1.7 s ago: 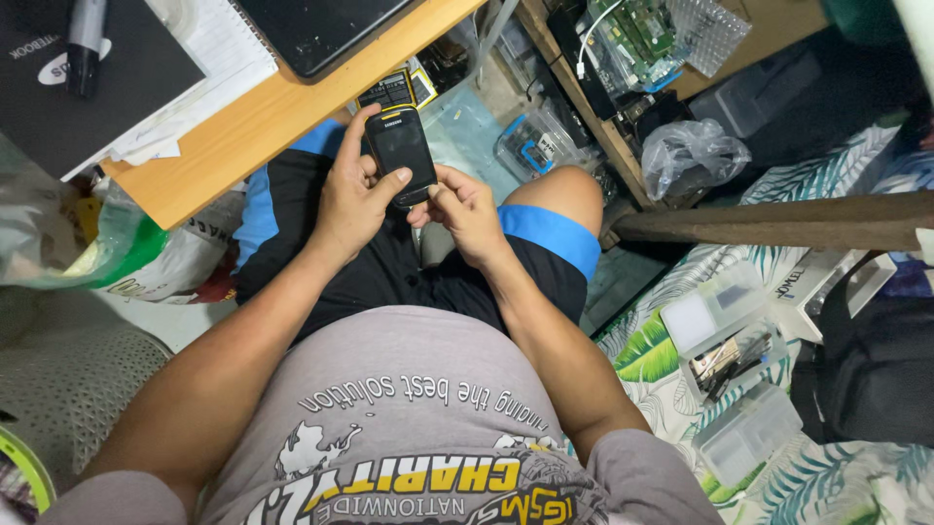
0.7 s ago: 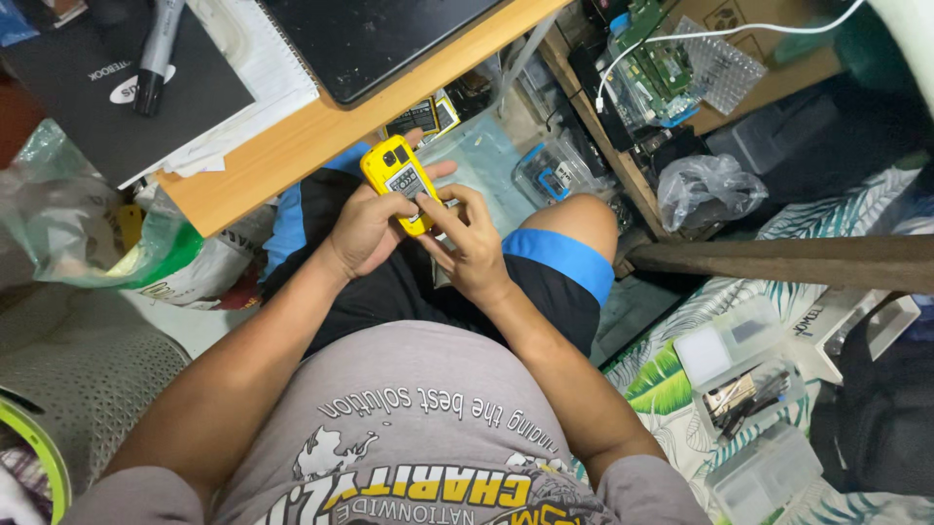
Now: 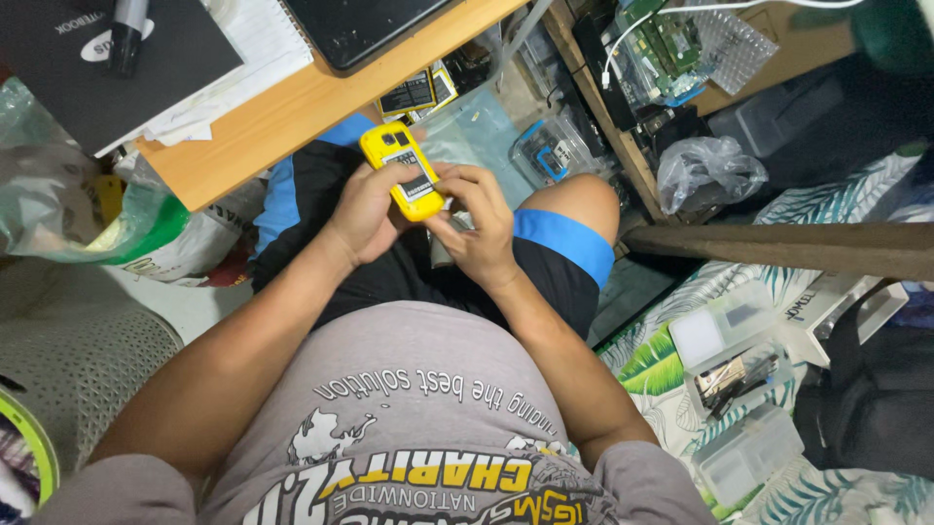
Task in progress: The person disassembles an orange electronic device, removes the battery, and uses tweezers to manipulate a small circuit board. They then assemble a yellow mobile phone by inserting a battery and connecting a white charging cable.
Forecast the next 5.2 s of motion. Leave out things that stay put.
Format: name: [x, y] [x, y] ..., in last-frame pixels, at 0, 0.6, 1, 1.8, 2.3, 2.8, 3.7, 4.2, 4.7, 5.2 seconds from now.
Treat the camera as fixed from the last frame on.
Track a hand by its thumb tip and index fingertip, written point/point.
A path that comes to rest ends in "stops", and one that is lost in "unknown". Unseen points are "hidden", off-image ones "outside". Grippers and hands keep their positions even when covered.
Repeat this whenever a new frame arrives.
yellow mobile phone: [403, 172] [420, 203] [408, 188] [426, 193] [417, 186] [415, 188] [425, 186] [420, 181] stops
white charging cable: hidden hidden hidden hidden hidden hidden hidden [625, 34] [641, 34] [554, 89]
left hand: [412, 173]/[428, 145] [429, 210]/[458, 175] [428, 187]/[436, 163] [428, 171]/[438, 175] [416, 155]/[437, 171] [412, 158]/[439, 176] [426, 154]/[451, 175] [420, 151]/[444, 168] stops
right hand: [420, 217]/[439, 187] [424, 219]/[444, 202] [427, 222]/[439, 198] [497, 174]/[489, 176] outside outside outside outside outside [558, 90]/[547, 73]

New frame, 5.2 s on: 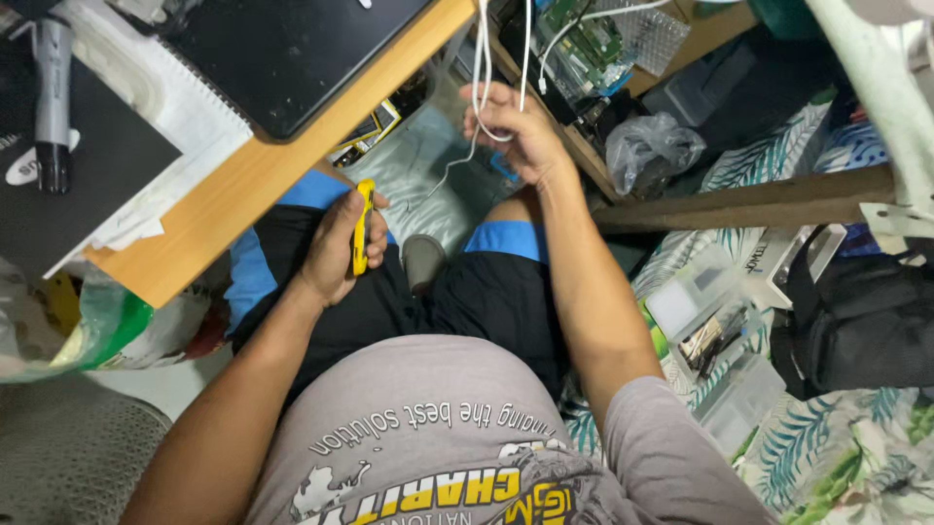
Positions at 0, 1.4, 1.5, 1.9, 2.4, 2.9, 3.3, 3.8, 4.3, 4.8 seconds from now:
yellow mobile phone: [362, 227] [290, 214] [303, 226] [313, 243] [330, 284] [345, 317] [354, 314] [359, 307] [359, 305] [378, 249]
white charging cable: [479, 117] [455, 201] [455, 201] [446, 204] [452, 217] [461, 223] [470, 230] [483, 243] [480, 250] [417, 125]
left hand: [354, 198]/[382, 207] [228, 197]/[306, 195] [245, 204]/[317, 200] [291, 220]/[334, 211] [356, 326]/[351, 248] [371, 369]/[370, 277] [389, 357]/[368, 272] [392, 336]/[356, 268] [394, 334]/[359, 265] [370, 275]/[360, 235]
right hand: [483, 117]/[469, 102] [482, 253]/[469, 253] [481, 249]/[470, 247] [476, 245]/[466, 241] [417, 271]/[433, 228] [406, 284]/[415, 260] [409, 282]/[419, 262] [410, 279]/[420, 261] [404, 281]/[414, 261] [409, 244]/[398, 241]

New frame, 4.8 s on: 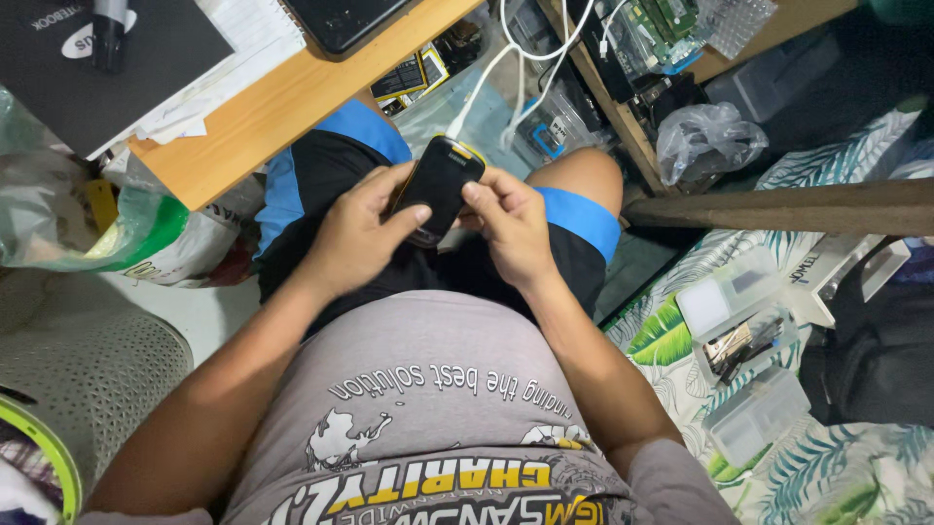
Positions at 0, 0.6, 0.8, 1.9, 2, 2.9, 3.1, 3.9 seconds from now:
white charging cable: [504, 55] [483, 47] [480, 47] [484, 58] [483, 57] [482, 54] [484, 53] [489, 48]
left hand: [425, 215]/[421, 170] [418, 223]/[426, 207] stops
right hand: [468, 190]/[456, 186] [472, 169]/[447, 175] [469, 169]/[446, 173] [489, 154]/[456, 165] [487, 155]/[455, 164] stops

